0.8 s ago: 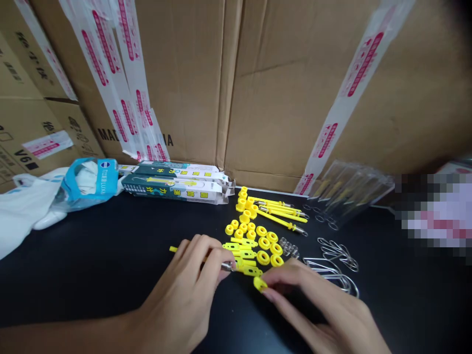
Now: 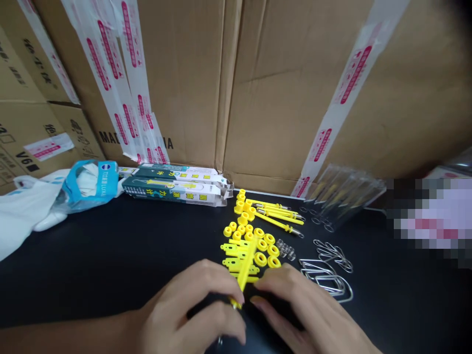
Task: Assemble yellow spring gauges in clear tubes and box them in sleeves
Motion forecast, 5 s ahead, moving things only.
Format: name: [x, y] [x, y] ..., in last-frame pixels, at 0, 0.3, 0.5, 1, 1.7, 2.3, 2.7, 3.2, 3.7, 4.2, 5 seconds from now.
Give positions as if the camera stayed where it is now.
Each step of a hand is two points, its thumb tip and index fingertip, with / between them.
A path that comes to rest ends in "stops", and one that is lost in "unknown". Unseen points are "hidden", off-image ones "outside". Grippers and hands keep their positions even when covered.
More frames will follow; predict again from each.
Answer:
yellow gauge rod with metal spring end: [242, 278] [265, 301] [296, 230] [276, 229] [281, 223] stops
right hand: [263, 302]/[251, 285] [297, 283]/[272, 273] [304, 241]/[295, 229] [297, 232]/[291, 230] [298, 226]/[294, 222] [293, 228]/[285, 229] [291, 235]/[282, 231] [271, 293]/[260, 289] [276, 333]/[284, 338] [268, 300]/[287, 336] [268, 303]/[290, 330]

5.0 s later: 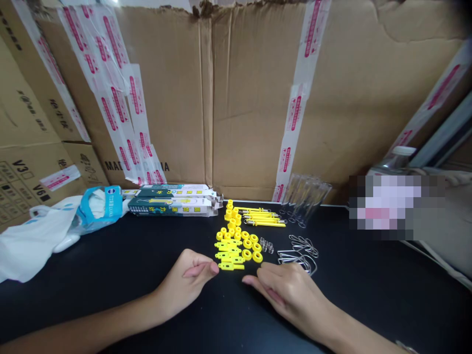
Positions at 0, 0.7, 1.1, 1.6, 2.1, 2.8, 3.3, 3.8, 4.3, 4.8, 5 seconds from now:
yellow gauge rod with metal spring end: [265, 223] [265, 223] [265, 223] [265, 223] [265, 223] [265, 223] [268, 227] [272, 230] [276, 227] [278, 223] [280, 217]
left hand: [231, 260]/[191, 275] [226, 269]/[209, 276] [222, 265]/[208, 271] [221, 263]/[207, 268] stops
right hand: [249, 281]/[268, 302] [253, 274]/[255, 281] [283, 227]/[273, 221] [282, 227]/[276, 224] [279, 227]/[275, 224] [277, 229]/[274, 224] [276, 229]/[274, 228] [275, 230]/[273, 232] [279, 226]/[278, 228] [283, 225]/[278, 221] [291, 224]/[278, 209]

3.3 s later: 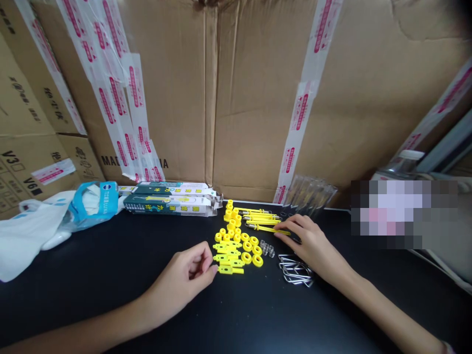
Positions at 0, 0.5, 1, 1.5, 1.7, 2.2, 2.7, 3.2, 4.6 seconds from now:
yellow gauge rod with metal spring end: [268, 229] [273, 233] [278, 229] [280, 225] [282, 220] [288, 213] [283, 220] [269, 242] [275, 281]
left hand: [217, 268]/[201, 273] [219, 268]/[201, 273] [219, 267]/[201, 273] [218, 267]/[201, 273] [218, 266]/[201, 272] [215, 258]/[202, 263] [210, 254]/[207, 254] [209, 247]/[205, 251] [230, 278]/[231, 264]
right hand: [277, 231]/[275, 230] [276, 232]/[273, 235] [280, 229]/[279, 231] [285, 227]/[280, 223] [294, 227]/[280, 210] [296, 226]/[286, 214] [280, 228]/[277, 221] [272, 251]/[262, 237] [268, 282]/[248, 281]

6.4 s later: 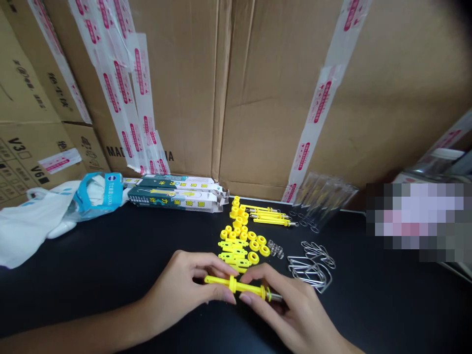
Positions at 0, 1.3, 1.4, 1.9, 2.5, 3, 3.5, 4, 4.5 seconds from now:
yellow gauge rod with metal spring end: [242, 287] [214, 253] [214, 255] [210, 260] [216, 255] stops
yellow plastic ring cap: [232, 284] [219, 240] [220, 238] [218, 246] [220, 244] [219, 241] [218, 239] [216, 239] [216, 235]
left hand: [237, 298]/[237, 278] [223, 251]/[220, 228] [224, 252]/[218, 224] [227, 249]/[216, 242] [225, 251]/[220, 242] [226, 248]/[216, 253] [226, 245]/[221, 246] [228, 248]/[220, 245] [224, 239]/[222, 245]
right hand: [243, 293]/[242, 287] [255, 290]/[241, 274] [253, 303]/[236, 295] [256, 308]/[235, 310] [256, 307]/[236, 312] [256, 308]/[235, 317] [255, 309]/[234, 317] [256, 310]/[236, 319] [274, 284]/[253, 287]

